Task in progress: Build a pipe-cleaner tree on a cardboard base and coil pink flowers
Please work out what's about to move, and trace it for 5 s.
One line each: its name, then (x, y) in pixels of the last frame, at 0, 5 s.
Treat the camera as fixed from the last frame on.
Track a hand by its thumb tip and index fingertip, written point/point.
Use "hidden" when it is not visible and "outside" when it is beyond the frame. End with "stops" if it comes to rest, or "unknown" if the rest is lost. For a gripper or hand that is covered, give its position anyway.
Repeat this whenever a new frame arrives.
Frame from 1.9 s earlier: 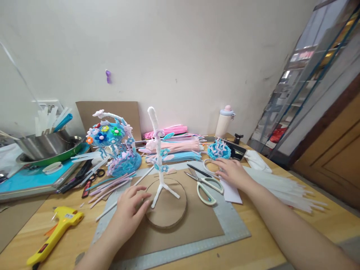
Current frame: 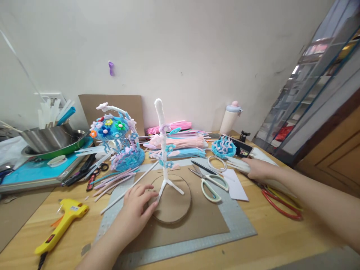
bundle of translucent glue sticks: (252, 170) (113, 237)
left hand: (156, 201)/(160, 197) (151, 257)/(156, 241)
right hand: (251, 172)/(241, 167) (135, 202)/(123, 206)

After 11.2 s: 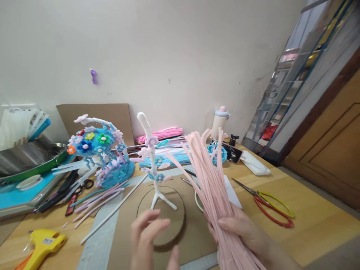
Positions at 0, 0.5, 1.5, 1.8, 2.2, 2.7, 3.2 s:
bundle of pale pink pipe cleaners: (217, 202) (221, 197) (223, 215) (225, 213) (223, 215) (227, 214) (224, 217)
right hand: (219, 220)/(209, 212) (212, 209)/(206, 199) (214, 222)/(205, 210) (219, 220)/(209, 210) (220, 227)/(209, 214) (222, 228)/(214, 211) (233, 225)/(209, 218)

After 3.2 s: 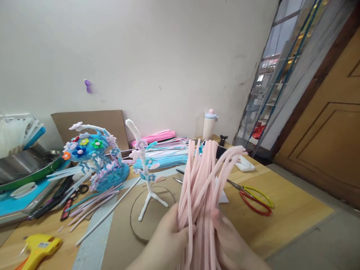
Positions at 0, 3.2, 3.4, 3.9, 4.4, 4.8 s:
bundle of pale pink pipe cleaners: (201, 206) (164, 152) stops
white and green handled scissors: (179, 181) (179, 181) (188, 192) (199, 191) (189, 195) (189, 195)
single pale pink pipe cleaner: hidden (137, 235) (152, 243) outside (152, 240) (155, 242)
single pale pink pipe cleaner: hidden (134, 229) (150, 237) (122, 267) (151, 236) (175, 190)
left hand: (196, 227)/(196, 205) (152, 228)/(152, 234) (160, 234)/(160, 238) (137, 265)/(135, 268) (162, 236)/(160, 235) (156, 235)/(153, 240)
right hand: (209, 212)/(192, 210) (169, 226)/(157, 218) (187, 200)/(185, 197) (202, 193)/(198, 187) (175, 230)/(172, 225) (193, 200)/(193, 204)

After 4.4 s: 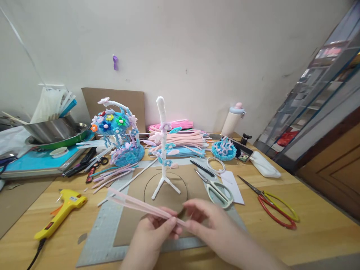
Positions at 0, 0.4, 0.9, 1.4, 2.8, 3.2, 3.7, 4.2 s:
single pale pink pipe cleaner: (168, 218) (170, 221) (170, 221) (174, 187) (196, 199) (200, 200) (204, 201) (227, 193)
single pale pink pipe cleaner: (168, 214) (194, 178) (191, 173) (186, 174) stops
left hand: (178, 218)/(174, 215) (172, 215)/(167, 219) (175, 216)/(169, 218) (148, 179)/(145, 181) (165, 208)/(163, 214) (162, 201)/(163, 202) (163, 203)/(162, 201) (158, 199)/(157, 197)
right hand: (190, 215)/(186, 210) (211, 192)/(209, 195) (195, 172)/(195, 175) (182, 186)/(179, 190) (169, 208)/(166, 212) (168, 206)/(168, 204) (172, 205)/(170, 210) (193, 177)/(194, 182)

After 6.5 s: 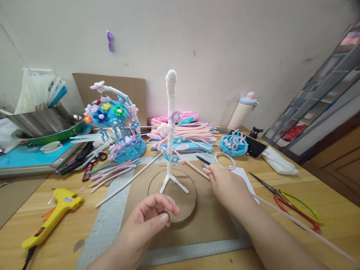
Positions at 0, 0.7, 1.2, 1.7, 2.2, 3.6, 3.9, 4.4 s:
single pale pink pipe cleaner: (284, 214) (220, 202) (218, 203) (220, 209) (220, 211) (221, 207) stops
left hand: (172, 214)/(172, 212) (177, 204)/(171, 216) (174, 213)/(174, 214) (180, 223)/(179, 218) (178, 223)/(179, 221) (172, 221)/(176, 227) (179, 235)/(176, 228) (179, 229)/(180, 223)
right hand: (209, 173)/(207, 176) (180, 209)/(179, 214) (181, 214)/(182, 219) (180, 216)/(185, 220) (185, 219)/(182, 225) (183, 216)/(182, 222) (182, 226)/(180, 229) (180, 220)/(181, 224)

